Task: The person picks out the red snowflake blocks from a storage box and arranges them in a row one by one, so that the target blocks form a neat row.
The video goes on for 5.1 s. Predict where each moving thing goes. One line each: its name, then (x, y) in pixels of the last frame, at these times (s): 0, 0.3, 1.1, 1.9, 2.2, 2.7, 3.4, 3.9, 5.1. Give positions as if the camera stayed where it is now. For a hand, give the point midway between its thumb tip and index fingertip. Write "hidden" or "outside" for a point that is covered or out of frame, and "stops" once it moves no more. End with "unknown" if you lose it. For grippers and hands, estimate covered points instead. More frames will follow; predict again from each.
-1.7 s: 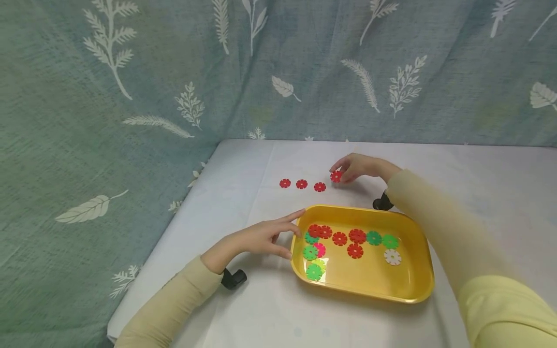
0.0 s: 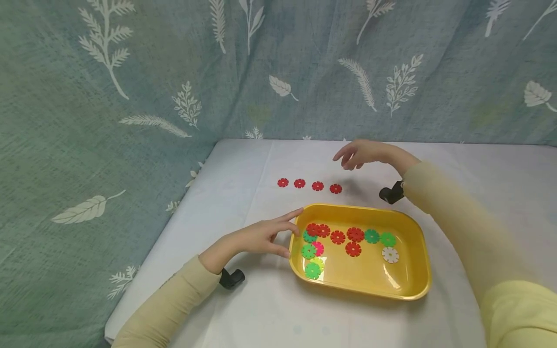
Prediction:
red snowflake block: (313, 229) (313, 229) (313, 229) (314, 229) (314, 236) (311, 242) (313, 243) (324, 206) (365, 168)
right hand: (328, 164) (331, 157) (318, 208) (302, 231) (303, 238) (300, 243) (301, 241) (313, 202) (355, 166)

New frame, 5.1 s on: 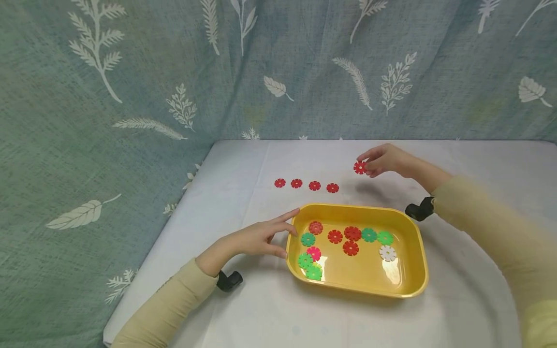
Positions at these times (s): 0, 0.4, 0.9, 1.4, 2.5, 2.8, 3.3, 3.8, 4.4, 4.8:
red snowflake block: (360, 167) (356, 179) (358, 189) stops
right hand: (350, 165) (346, 177) (346, 186) (344, 188) (343, 191) (346, 185) (345, 182) (322, 219) (305, 230) (308, 238)

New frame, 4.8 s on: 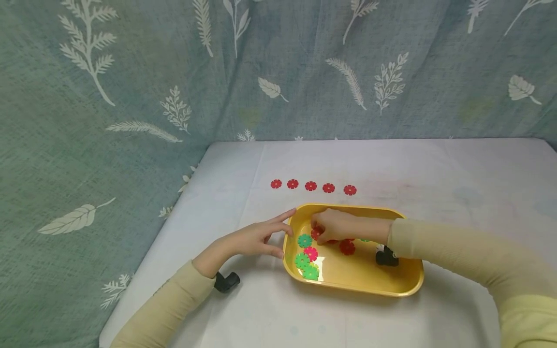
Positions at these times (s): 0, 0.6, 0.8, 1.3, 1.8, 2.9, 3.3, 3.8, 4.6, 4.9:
red snowflake block: (317, 233) (314, 241) (312, 242) (312, 221) (332, 190) (371, 174) (372, 185) (372, 190) stops
right hand: (304, 238) (302, 245) (300, 245) (301, 221) (320, 191) (360, 176) (360, 185) (360, 190) (360, 190) (364, 173)

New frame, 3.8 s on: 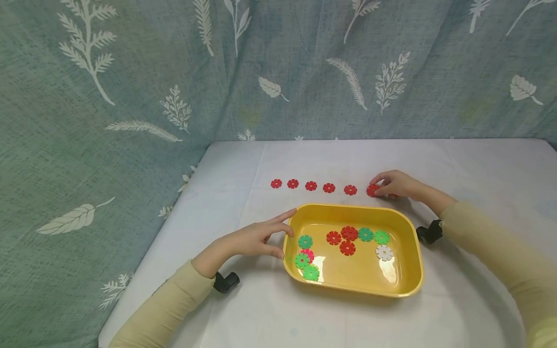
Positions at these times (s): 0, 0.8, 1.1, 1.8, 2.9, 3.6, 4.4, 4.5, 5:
red snowflake block: (333, 238) (333, 238) (333, 238) (333, 238) (333, 238) (333, 238) (331, 249) (331, 250) (333, 243)
right hand: (361, 190) (361, 190) (365, 173) (357, 177) (322, 233) (322, 241) (320, 250) (320, 250) (320, 244)

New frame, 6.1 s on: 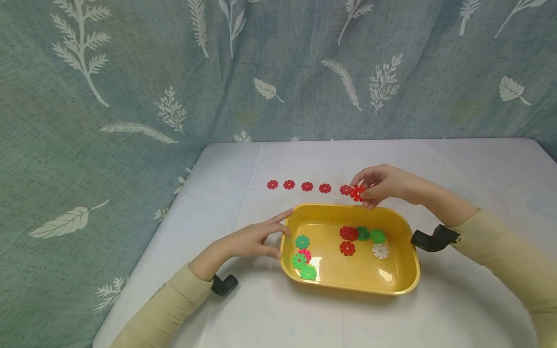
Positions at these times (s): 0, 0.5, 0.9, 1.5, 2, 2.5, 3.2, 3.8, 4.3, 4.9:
red snowflake block: (359, 192) (379, 177) (387, 181) (390, 189) stops
right hand: (345, 193) (366, 178) (374, 179) (377, 187) (377, 190) (376, 192) (381, 173) (360, 190) (334, 223) (327, 242)

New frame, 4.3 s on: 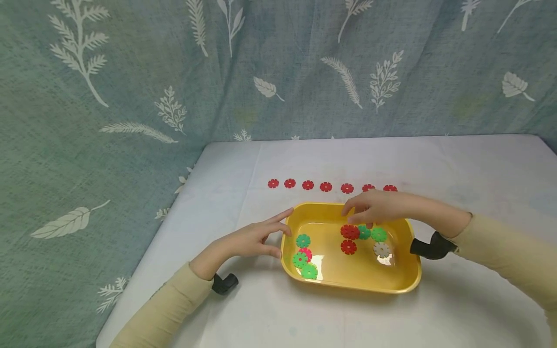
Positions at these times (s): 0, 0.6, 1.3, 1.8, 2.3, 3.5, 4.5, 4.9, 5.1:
red snowflake block: (348, 246) (348, 246) (341, 253) (339, 255) (337, 255) (329, 234) (369, 186) (390, 177) (403, 175)
red snowflake block: (352, 233) (346, 238) (338, 244) (336, 247) (335, 246) (331, 243) stops
right hand: (335, 222) (328, 241) (326, 256) (328, 259) (325, 259) (315, 232) (356, 186) (378, 176) (391, 173)

